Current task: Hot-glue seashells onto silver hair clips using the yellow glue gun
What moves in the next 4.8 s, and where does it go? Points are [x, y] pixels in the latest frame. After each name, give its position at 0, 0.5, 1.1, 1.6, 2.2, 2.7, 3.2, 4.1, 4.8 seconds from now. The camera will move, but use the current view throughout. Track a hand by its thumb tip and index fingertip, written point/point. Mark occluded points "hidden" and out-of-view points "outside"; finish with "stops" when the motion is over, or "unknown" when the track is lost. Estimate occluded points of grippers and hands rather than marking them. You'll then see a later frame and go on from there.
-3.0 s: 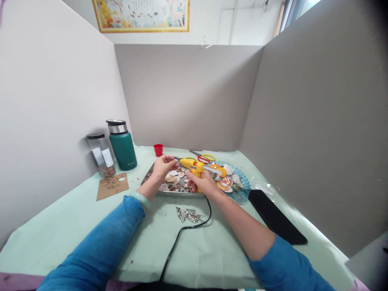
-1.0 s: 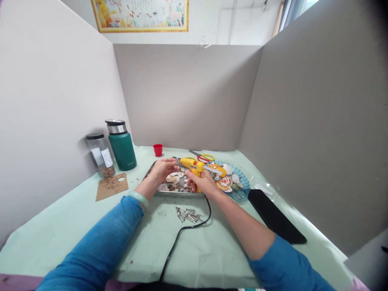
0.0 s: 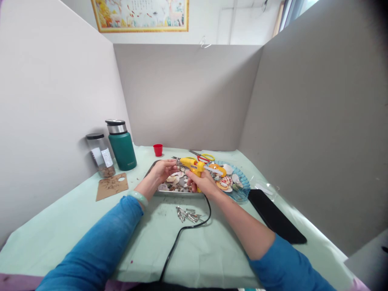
yellow hot glue gun: [195, 166] [195, 165] [196, 164] [198, 164] [199, 163] [202, 160] [203, 160] [206, 159] [208, 158]
silver hair clip with seashells: [178, 162] [177, 162] [177, 162] [176, 162] [179, 162] [184, 172] [189, 172] [190, 171] [192, 171]
left hand: [176, 164]/[177, 160] [176, 164]/[175, 159] [175, 163]/[176, 160] [175, 163]/[175, 160] [179, 164]/[179, 161] [183, 176]/[184, 171] [188, 174]/[187, 169] [189, 174]/[186, 174] [188, 173]/[188, 174]
right hand: [186, 171]/[188, 183] [186, 172]/[188, 184] [188, 170]/[189, 181] [187, 170]/[189, 182] [189, 169]/[190, 175] [190, 172]/[192, 165] [190, 171]/[193, 165] [196, 168]/[198, 163] [196, 168]/[198, 163]

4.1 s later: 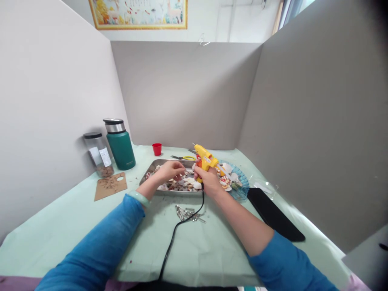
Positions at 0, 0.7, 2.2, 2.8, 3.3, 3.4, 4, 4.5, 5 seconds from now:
right hand: [195, 167]/[197, 162] [196, 167]/[198, 162] [190, 170]/[191, 166] [190, 170]/[191, 166] [190, 170]/[192, 167] [190, 170]/[192, 167] [192, 168]/[196, 164] stops

